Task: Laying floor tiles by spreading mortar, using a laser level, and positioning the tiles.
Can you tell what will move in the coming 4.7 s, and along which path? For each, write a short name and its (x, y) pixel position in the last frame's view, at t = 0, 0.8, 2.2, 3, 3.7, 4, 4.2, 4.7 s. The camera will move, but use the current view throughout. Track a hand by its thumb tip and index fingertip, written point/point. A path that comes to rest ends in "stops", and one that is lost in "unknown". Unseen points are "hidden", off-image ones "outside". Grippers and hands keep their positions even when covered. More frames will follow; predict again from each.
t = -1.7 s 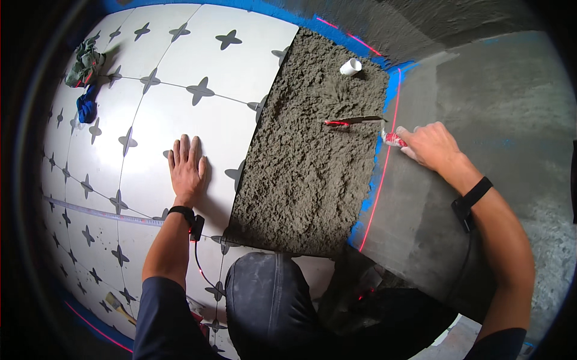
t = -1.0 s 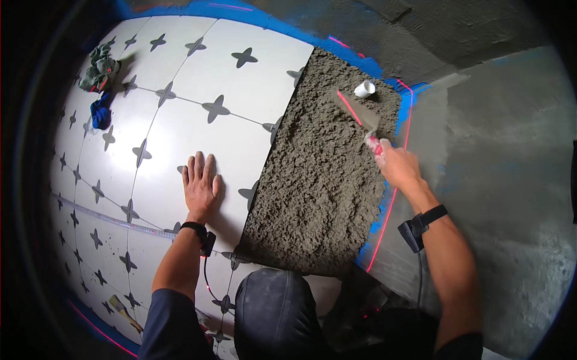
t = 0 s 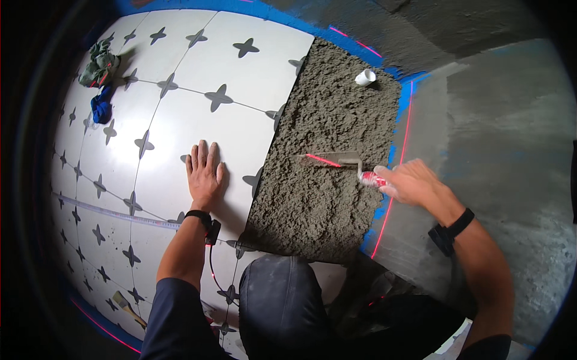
red-handled trowel: (352, 165) (414, 138) (381, 215) (376, 163) (355, 137) (370, 140) (360, 109) (345, 123)
right hand: (388, 190)/(391, 176) (423, 162)/(424, 156) (397, 217)/(388, 214) (392, 173)/(386, 167) (368, 145)/(361, 138) (380, 146)/(374, 137) (368, 123)/(366, 115) (358, 140)/(359, 122)

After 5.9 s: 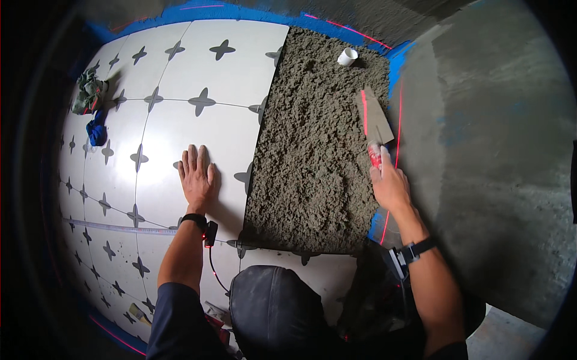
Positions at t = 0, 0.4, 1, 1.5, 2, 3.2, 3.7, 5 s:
red-handled trowel: (375, 133) (335, 98) (358, 94) (319, 85) (397, 86) (362, 120) (378, 128) (320, 92)
right hand: (372, 168)/(383, 147) (343, 128)/(350, 107) (361, 131)/(364, 107) (330, 129)/(332, 103) (396, 116)/(399, 100) (381, 169)/(372, 141) (391, 173)/(384, 146) (352, 125)/(335, 103)

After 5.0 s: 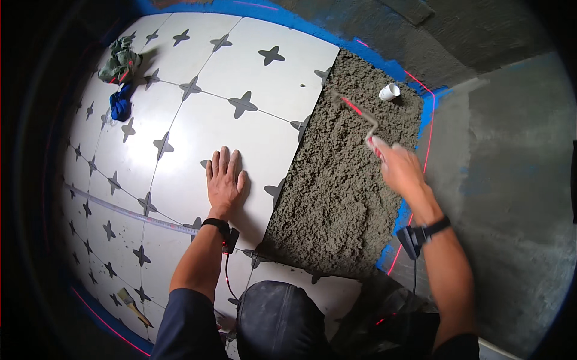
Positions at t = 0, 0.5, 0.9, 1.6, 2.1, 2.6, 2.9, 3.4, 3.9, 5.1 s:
red-handled trowel: (366, 125) (368, 184) (360, 248) (422, 182) (411, 234) (390, 270) (368, 280) (381, 250) (379, 202) (400, 95)
right hand: (390, 162)/(378, 139) (397, 227)/(385, 204) (391, 291)/(380, 271) (429, 228)/(424, 207) (417, 270)/(415, 249) (400, 310)/(398, 290) (402, 308)/(385, 293) (417, 272)/(400, 265) (422, 219)/(405, 213) (434, 123)/(419, 111)

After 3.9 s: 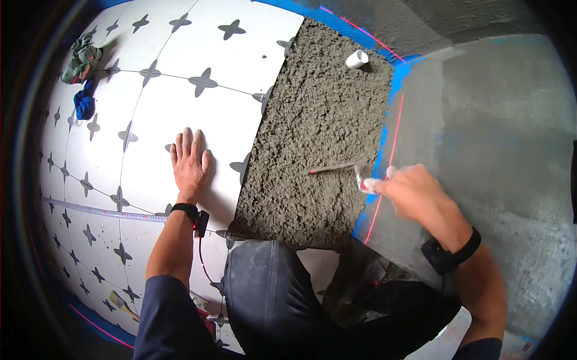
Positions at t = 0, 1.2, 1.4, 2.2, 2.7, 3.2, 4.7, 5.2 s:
red-handled trowel: (348, 171) (368, 61) (387, 40) (401, 69) (409, 57) (410, 66) (343, 32) (332, 91)
right hand: (395, 187)/(376, 182) (405, 89)/(388, 77) (418, 65)/(409, 59) (426, 82)/(420, 76) (430, 83)/(426, 79) (430, 88)/(426, 87) (371, 52)/(365, 46) (381, 114)/(372, 104)

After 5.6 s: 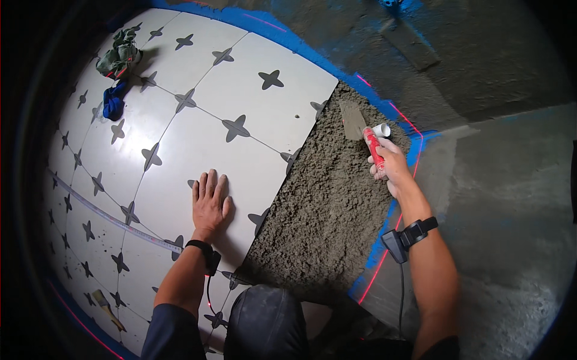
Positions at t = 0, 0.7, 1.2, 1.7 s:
red-handled trowel: (362, 130) (318, 212) (343, 201) (373, 209)
right hand: (378, 148)/(373, 141) (333, 245)/(335, 226) (365, 227)/(359, 211) (381, 234)/(380, 219)

